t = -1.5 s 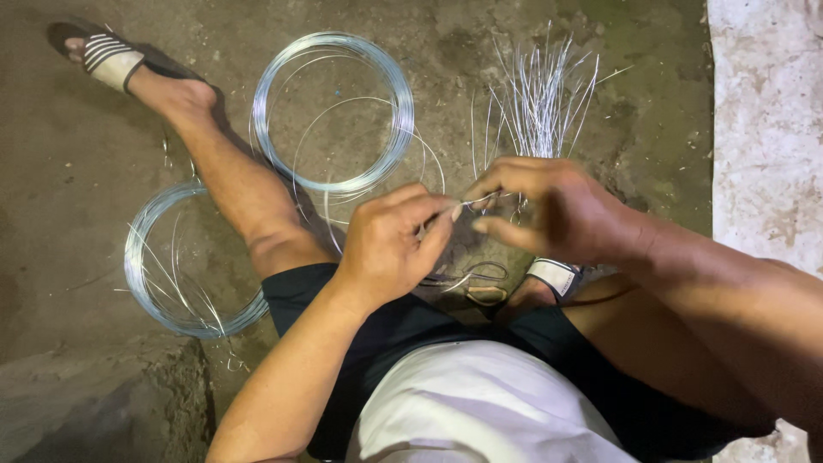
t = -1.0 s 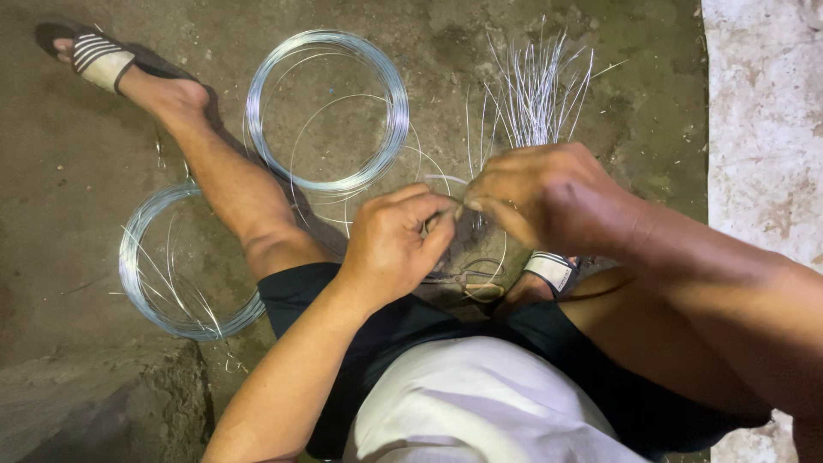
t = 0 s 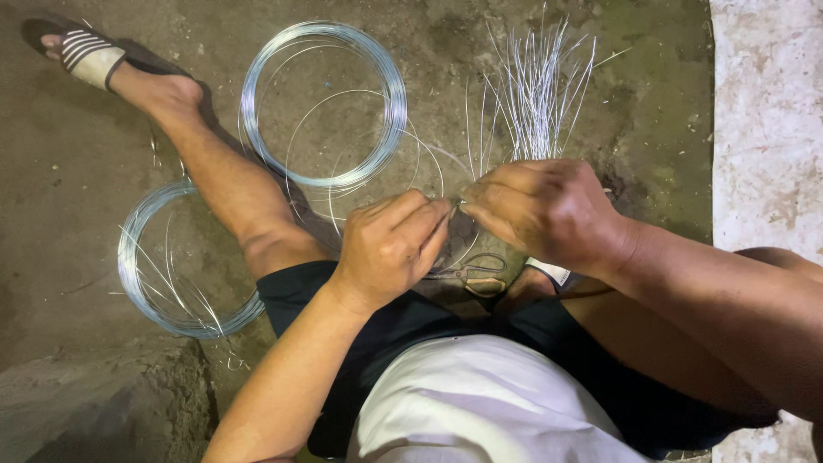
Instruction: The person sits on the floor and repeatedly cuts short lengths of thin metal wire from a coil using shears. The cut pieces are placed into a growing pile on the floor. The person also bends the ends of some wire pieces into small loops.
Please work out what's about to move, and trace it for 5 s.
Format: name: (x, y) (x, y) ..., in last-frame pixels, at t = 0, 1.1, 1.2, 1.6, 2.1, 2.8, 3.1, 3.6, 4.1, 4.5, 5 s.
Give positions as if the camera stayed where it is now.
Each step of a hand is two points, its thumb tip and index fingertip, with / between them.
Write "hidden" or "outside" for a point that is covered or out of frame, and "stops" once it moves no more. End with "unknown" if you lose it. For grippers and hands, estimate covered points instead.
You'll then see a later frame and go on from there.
metal shears with tan handle: (471, 275) (471, 275) (471, 275) (471, 275) (471, 275) (478, 272) (475, 269) (468, 235) (367, 183) (360, 182) (439, 236)
short looped wire piece: (457, 202) (460, 157) (455, 171) (435, 199) (430, 223) (326, 282) (311, 294) (313, 298) (315, 297) (316, 298) (280, 329)
left hand: (447, 222)/(449, 207) (435, 194)/(426, 167) (428, 182)/(433, 162) (398, 166)/(412, 154) (369, 161)/(381, 156) (299, 196)/(318, 195) (285, 211)/(304, 208) (295, 213)/(313, 212) (313, 217)/(332, 219) (313, 219)/(333, 220) (216, 260)/(229, 248)
right hand: (470, 211)/(483, 198) (480, 176)/(480, 170) (473, 184)/(472, 178) (455, 216)/(454, 218) (486, 267)/(483, 255) (490, 273)/(480, 247) (495, 268)/(483, 249) (476, 250)/(474, 247) (359, 205)/(378, 217) (357, 204)/(381, 214) (437, 246)/(441, 231)

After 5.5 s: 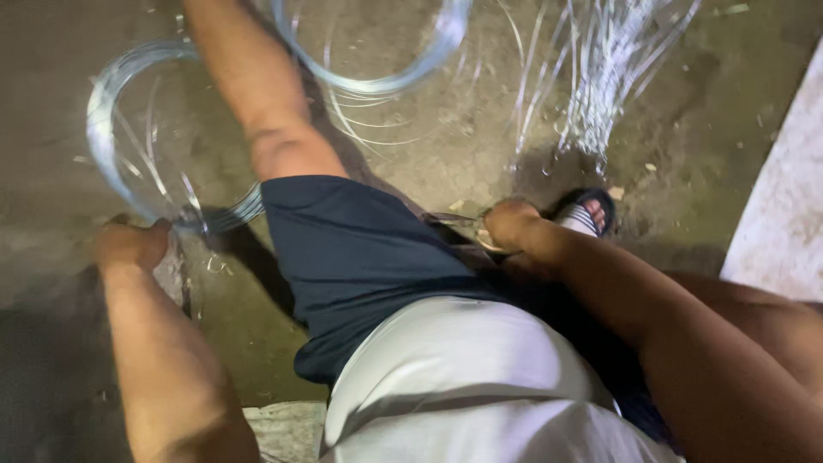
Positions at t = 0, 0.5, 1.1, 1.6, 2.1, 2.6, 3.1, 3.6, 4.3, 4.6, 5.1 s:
short looped wire piece: hidden hidden (537, 117) (536, 118) (533, 118) (530, 120) (598, 124) (646, 101) (579, 54) (584, 55) (577, 77)
left hand: (168, 215)/(125, 215) (331, 77)/(319, 58) (445, 11)/outside unknown
right hand: (490, 239)/(498, 230) (511, 167)/(523, 151) (521, 163)/(529, 156) (548, 92)/(562, 75) (557, 123)/(562, 124) (551, 129)/(545, 131) (624, 137)/(617, 132) (650, 132)/(637, 132) (578, 99)/(565, 104) (571, 90)/(564, 94) (595, 70)/(588, 71)

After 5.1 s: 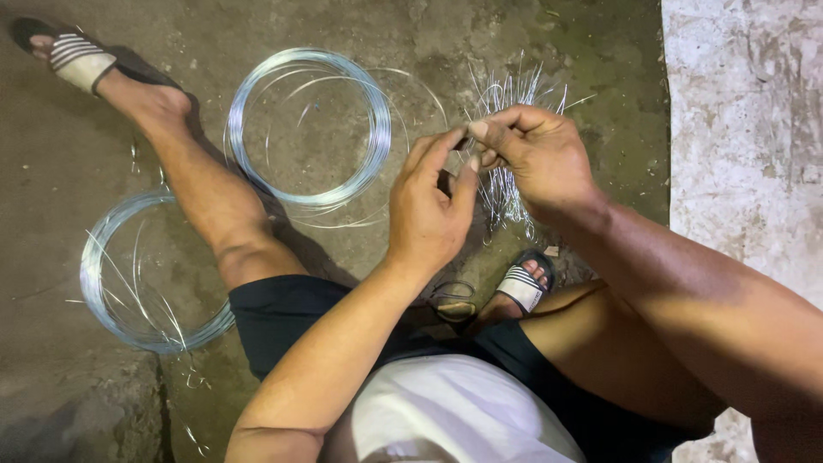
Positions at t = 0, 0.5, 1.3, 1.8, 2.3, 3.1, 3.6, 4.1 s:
short looped wire piece: (467, 136) (463, 134) (458, 143) (477, 174) (475, 197) (473, 187) (458, 153) (472, 213)
left hand: (469, 162)/(461, 132) (447, 156)/(442, 142) (441, 151)/(440, 142) (455, 187)/(456, 173) (453, 204)/(455, 192) (455, 193)/(458, 180) (443, 169)/(442, 159) (458, 218)/(461, 207)
right hand: (480, 129)/(476, 131) (482, 138)/(471, 141) (477, 162)/(476, 162) (472, 171)/(465, 170) (477, 177)/(470, 174) (471, 184)/(458, 190) (466, 175)/(467, 171) (469, 204)/(464, 210)

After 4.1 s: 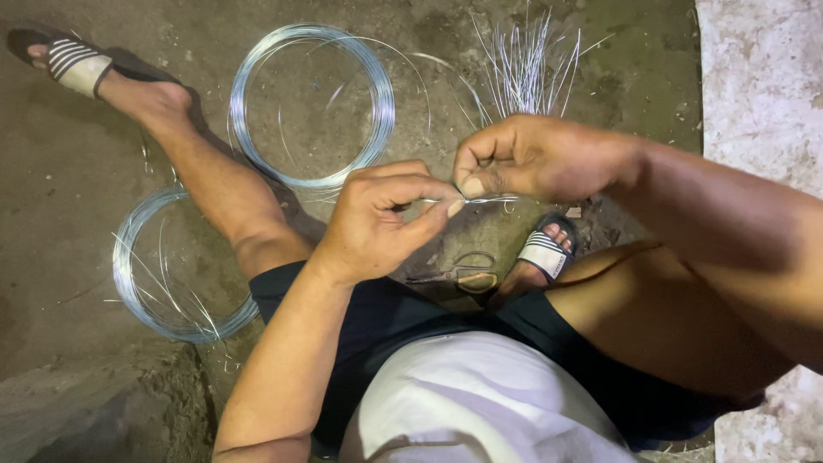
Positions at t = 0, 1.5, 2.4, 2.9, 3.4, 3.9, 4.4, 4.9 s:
short looped wire piece: (471, 199) (450, 189) (450, 187) (467, 196) (461, 186) (427, 184) (398, 196) (323, 276)
left hand: (453, 207)/(456, 195) (440, 203)/(442, 191) (439, 205)/(439, 192) (456, 215)/(457, 202) (441, 194)/(446, 176) (389, 162)/(402, 147) (317, 142)/(329, 131) (307, 200)/(327, 196)
right hand: (467, 190)/(464, 196) (477, 193)/(471, 184) (463, 198)/(468, 182) (481, 210)/(494, 217) (479, 187)/(482, 192) (453, 195)/(455, 190) (464, 240)/(465, 219) (487, 283)/(481, 265)

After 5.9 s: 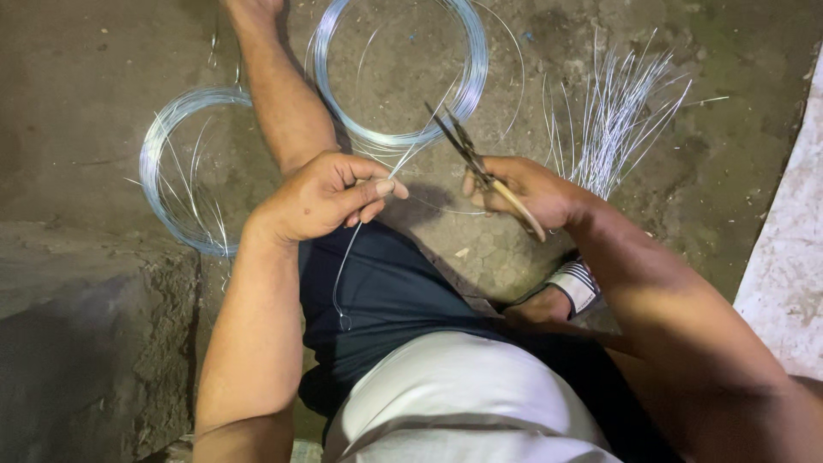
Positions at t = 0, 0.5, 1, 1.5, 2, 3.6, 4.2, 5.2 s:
metal shears with tan handle: (484, 174) (461, 162) (463, 166) (479, 247) (496, 272) stops
short looped wire piece: (352, 242) (357, 246) (356, 250) (204, 177) (236, 272) hidden hidden hidden
short looped wire piece: hidden hidden hidden hidden hidden hidden (668, 128) (588, 148)
left hand: (387, 188)/(405, 198) (397, 195)/(414, 206) (396, 198)/(413, 208) (205, 165)/(216, 166) (202, 246)/(181, 261) (419, 137)/(422, 130) (506, 181)/(512, 168) (558, 166)/(576, 138)
right hand: (478, 206)/(471, 196) (446, 198)/(455, 197) (458, 198)/(471, 194) (477, 259)/(483, 245) (501, 230)/(505, 220) (717, 116)/(738, 112) (697, 123)/(692, 108) (609, 153)/(606, 142)

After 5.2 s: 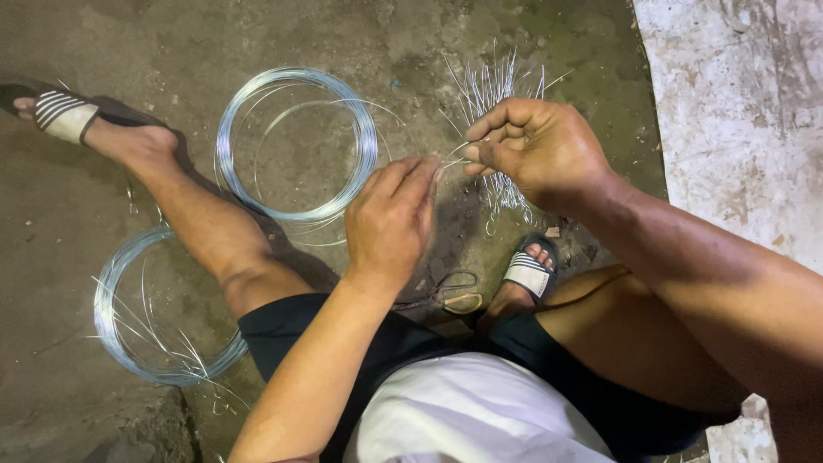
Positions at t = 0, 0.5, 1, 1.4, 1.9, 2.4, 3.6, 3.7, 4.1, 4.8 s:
short looped wire piece: (455, 154) (446, 148) (447, 150) (435, 145) (458, 196) (448, 186) (444, 164) (445, 162) (436, 175) (442, 199)
left hand: (435, 181)/(435, 154) (430, 177)/(428, 165) (431, 176)/(429, 164) (422, 172)/(419, 163) (446, 209)/(447, 196) (437, 203)/(435, 192) (428, 185)/(424, 170) (429, 181)/(424, 168) (434, 188)/(427, 182) (431, 211)/(432, 198)
right hand: (479, 149)/(473, 141) (487, 132)/(470, 116) (474, 137)/(478, 116) (462, 165)/(462, 153) (466, 178)/(463, 171) (466, 181)/(459, 176) (451, 185)/(440, 190) (451, 183)/(440, 183) (463, 176)/(467, 174) (459, 202)/(464, 182)

